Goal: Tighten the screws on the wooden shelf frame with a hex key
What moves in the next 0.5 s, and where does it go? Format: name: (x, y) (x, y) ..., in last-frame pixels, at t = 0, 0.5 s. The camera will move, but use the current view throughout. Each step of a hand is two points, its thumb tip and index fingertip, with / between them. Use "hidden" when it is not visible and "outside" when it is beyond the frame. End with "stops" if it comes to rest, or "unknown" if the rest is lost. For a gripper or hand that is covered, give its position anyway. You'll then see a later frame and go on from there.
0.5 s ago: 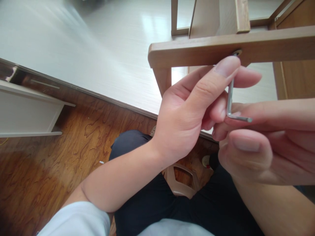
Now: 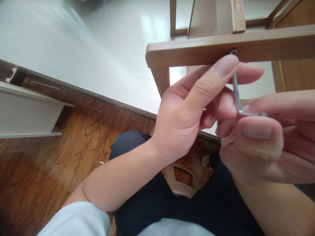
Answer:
silver L-shaped hex key: (238, 100) (228, 102)

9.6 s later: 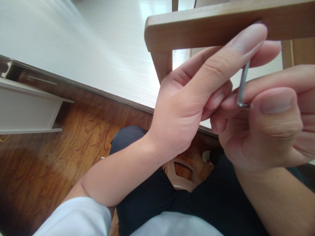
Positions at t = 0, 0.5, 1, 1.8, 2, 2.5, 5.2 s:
silver L-shaped hex key: (242, 85) (242, 87) (251, 85) (252, 85) (252, 85) (257, 81) (232, 93)

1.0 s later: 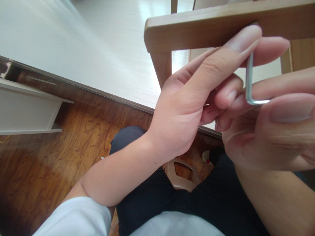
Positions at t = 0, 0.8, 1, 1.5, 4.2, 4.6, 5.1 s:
silver L-shaped hex key: (249, 84) (250, 84) (249, 84) (255, 80) (230, 92) (219, 99) (218, 99)

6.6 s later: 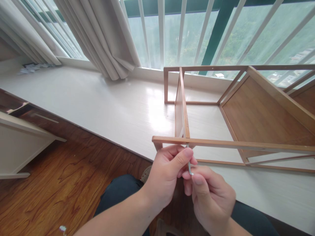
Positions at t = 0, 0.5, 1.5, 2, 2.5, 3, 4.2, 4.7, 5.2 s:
silver L-shaped hex key: (190, 167) (189, 166) (189, 162) (190, 162) (190, 163) (190, 163) (190, 160) (188, 160) (191, 163)
left hand: (192, 147)/(194, 165) (191, 146)/(194, 164) (189, 147)/(196, 162) (190, 147)/(197, 159) (190, 147)/(196, 160) (190, 146)/(196, 161) (190, 148)/(195, 159) (190, 147)/(196, 159) (191, 148)/(199, 160)
right hand: (192, 177)/(186, 173) (190, 176)/(183, 177) (191, 169)/(190, 184) (197, 168)/(188, 186) (193, 171)/(193, 189) (192, 169)/(187, 183) (195, 165)/(185, 191) (190, 166)/(191, 196) (195, 171)/(193, 189)

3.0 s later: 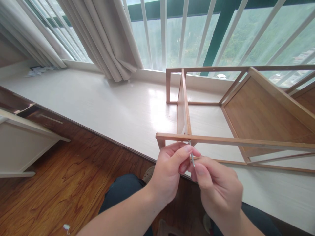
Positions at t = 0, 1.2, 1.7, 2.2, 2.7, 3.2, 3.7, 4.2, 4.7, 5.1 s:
silver L-shaped hex key: (192, 160) (192, 158) (191, 157) (194, 160) (194, 162) (196, 161) (195, 161) (194, 161) (193, 162) (198, 172)
left hand: (193, 144)/(199, 158) (192, 146)/(198, 157) (193, 144)/(198, 156) (194, 145)/(201, 158) (192, 145)/(201, 158) (193, 145)/(201, 158) (192, 146)/(200, 158) (191, 145)/(199, 158) (193, 145)/(198, 158) (201, 157)/(201, 172)
right hand: (195, 166)/(190, 179) (198, 162)/(188, 187) (193, 163)/(194, 192) (198, 167)/(195, 185) (205, 161)/(191, 185) (207, 159)/(200, 182) (203, 170)/(185, 176) (204, 167)/(184, 174) (203, 165)/(185, 184) (224, 172)/(194, 194)

